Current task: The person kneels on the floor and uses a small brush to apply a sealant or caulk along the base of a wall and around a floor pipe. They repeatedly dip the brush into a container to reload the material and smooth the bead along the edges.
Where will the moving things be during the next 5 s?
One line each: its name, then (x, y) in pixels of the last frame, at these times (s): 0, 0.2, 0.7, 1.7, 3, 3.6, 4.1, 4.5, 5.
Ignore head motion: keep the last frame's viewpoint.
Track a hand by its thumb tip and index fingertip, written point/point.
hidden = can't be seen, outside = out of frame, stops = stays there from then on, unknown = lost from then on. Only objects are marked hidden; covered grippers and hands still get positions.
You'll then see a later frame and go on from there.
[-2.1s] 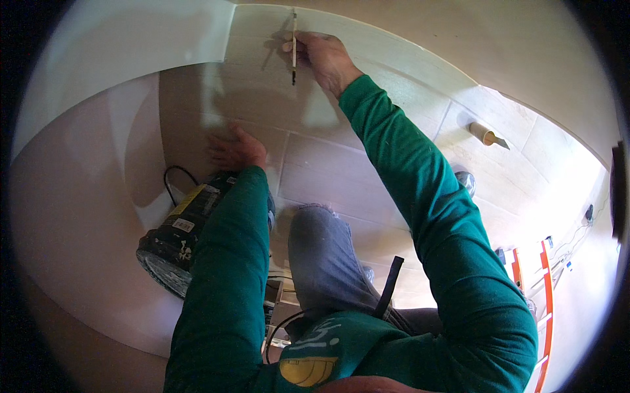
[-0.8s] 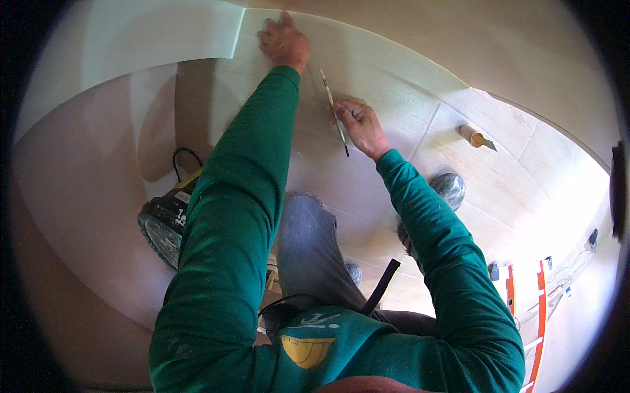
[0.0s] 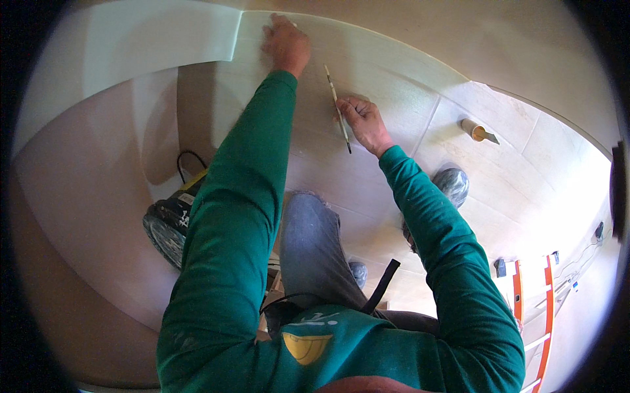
thin paintbrush with black-tipped handle: (338, 108) (339, 109) (339, 107) (368, 112) (538, 239) (517, 162) (502, 154) (506, 152) (506, 150)
left hand: (296, 34)/(281, 14) (303, 33)/(282, 18) (312, 33)/(302, 20) (204, 267)/(190, 267) (249, 119)/(248, 130) (249, 121)/(227, 131) (243, 120)/(222, 132) (242, 122)/(223, 133) (247, 119)/(225, 131)
right hand: (340, 103)/(337, 117) (340, 101)/(337, 116) (343, 102)/(339, 112) (371, 105)/(360, 103) (548, 248)/(538, 223) (509, 157)/(512, 152) (493, 152)/(493, 145) (495, 150)/(495, 141) (497, 151)/(498, 142)

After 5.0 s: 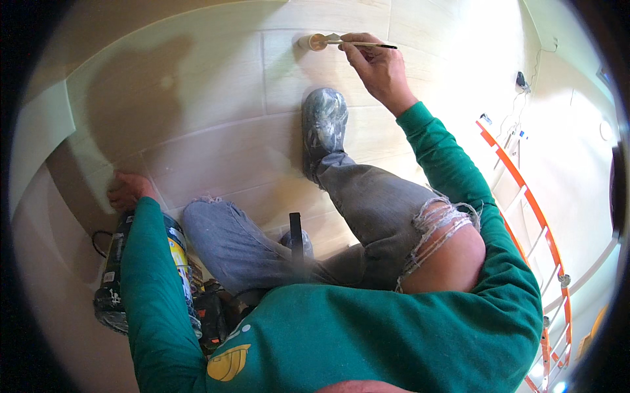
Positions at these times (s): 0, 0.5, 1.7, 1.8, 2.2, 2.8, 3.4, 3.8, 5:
thin paintbrush with black-tipped handle: (358, 43) (367, 46) (367, 59) (370, 60) (372, 62) (387, 52) (99, 179) (101, 136) (92, 98)
right hand: (347, 49)/(346, 41) (358, 50)/(354, 42) (365, 61)/(359, 53) (367, 63)/(361, 53) (371, 64)/(365, 55) (399, 56)/(379, 48) (122, 193)/(97, 180) (110, 146)/(103, 143) (81, 95)/(93, 90)

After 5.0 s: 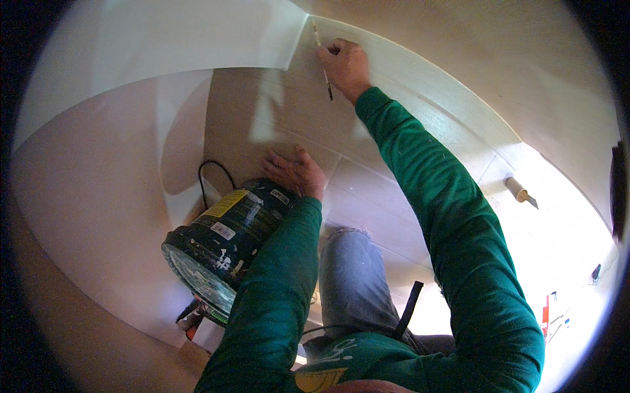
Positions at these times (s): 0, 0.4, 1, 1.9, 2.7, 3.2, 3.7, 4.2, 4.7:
thin paintbrush with black-tipped handle: (323, 61) (320, 58) (319, 58) (325, 63) (331, 62) (337, 64) (331, 63) (345, 68) (388, 144)
left hand: (299, 148)/(267, 153) (299, 150)/(268, 153) (300, 150)/(268, 154) (300, 153)/(269, 158) (299, 149)/(268, 155) (299, 149)/(267, 154) (300, 148)/(267, 154) (300, 148)/(266, 153) (313, 101)/(293, 85)
right hand: (317, 48)/(327, 54) (314, 47)/(322, 52) (315, 46)/(323, 51) (319, 50)/(327, 56) (327, 49)/(335, 56) (333, 51)/(340, 57) (326, 52)/(336, 57) (343, 52)/(348, 60) (390, 142)/(392, 143)

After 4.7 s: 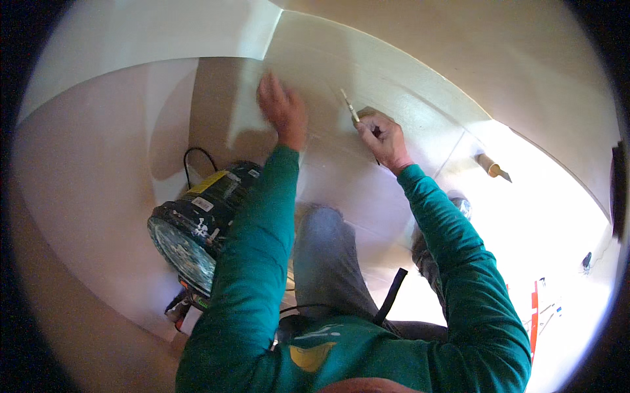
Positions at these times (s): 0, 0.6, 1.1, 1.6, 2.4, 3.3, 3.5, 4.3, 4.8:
thin paintbrush with black-tipped handle: (358, 124) (355, 120) (355, 119) (357, 117) (365, 112) (372, 153) (398, 177) (512, 239) (532, 245)
left hand: (290, 87)/(271, 73) (305, 34)/(290, 14) (309, 37)/(299, 17) (307, 41)/(300, 28) (330, 42)/(323, 31) (223, 236)/(189, 215) (226, 254)/(193, 233) (266, 284)/(263, 275) (261, 281)/(261, 272)
right hand: (360, 121)/(362, 123) (355, 123)/(359, 123) (356, 121)/(358, 121) (357, 118)/(360, 119) (366, 109)/(364, 113) (372, 150)/(372, 148) (401, 180)/(399, 175) (510, 245)/(508, 237) (530, 246)/(528, 232)

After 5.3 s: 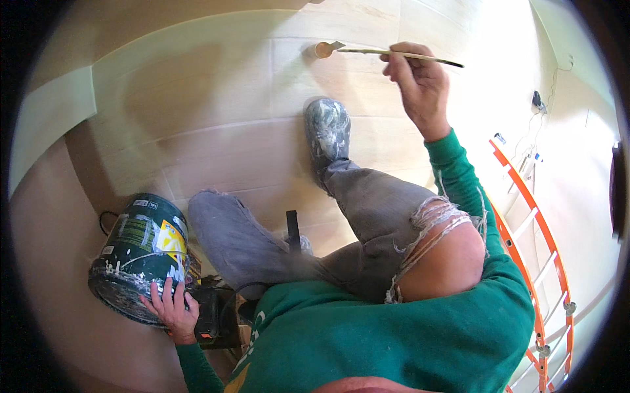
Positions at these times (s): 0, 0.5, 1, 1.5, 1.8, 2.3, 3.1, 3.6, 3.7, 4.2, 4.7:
thin paintbrush with black-tipped handle: (398, 54) (359, 53) (363, 49) (374, 48) (375, 51) (354, 83) (145, 84) (145, 86) (145, 82) (143, 78) (142, 76)
left hand: (183, 293)/(179, 285) (183, 293)/(178, 285) (184, 293)/(179, 285) (183, 293)/(179, 284) (184, 293)/(180, 284) (165, 173)/(139, 170) (157, 154)/(134, 164) stops
right hand: (392, 58)/(390, 50) (348, 57)/(350, 51) (352, 53)/(354, 49) (370, 46)/(369, 49) (376, 49)/(372, 54) (357, 100)/(348, 86) (146, 87)/(147, 87) (141, 77)/(147, 82) (141, 76)/(147, 81) (139, 69)/(142, 77) (139, 66)/(145, 78)

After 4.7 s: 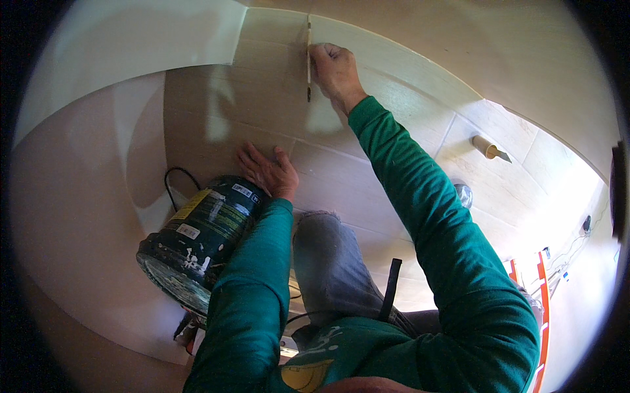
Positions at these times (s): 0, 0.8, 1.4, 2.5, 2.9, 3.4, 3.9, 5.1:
thin paintbrush with black-tipped handle: (309, 59) (316, 59) (313, 61) (309, 61) (317, 59) (315, 61) (352, 71) (324, 65)
right hand: (312, 47)/(311, 63) (321, 45)/(314, 60) (317, 48)/(313, 65) (313, 50)/(309, 67) (321, 46)/(312, 58) (321, 50)/(312, 60) (358, 60)/(343, 63) (326, 54)/(318, 65)

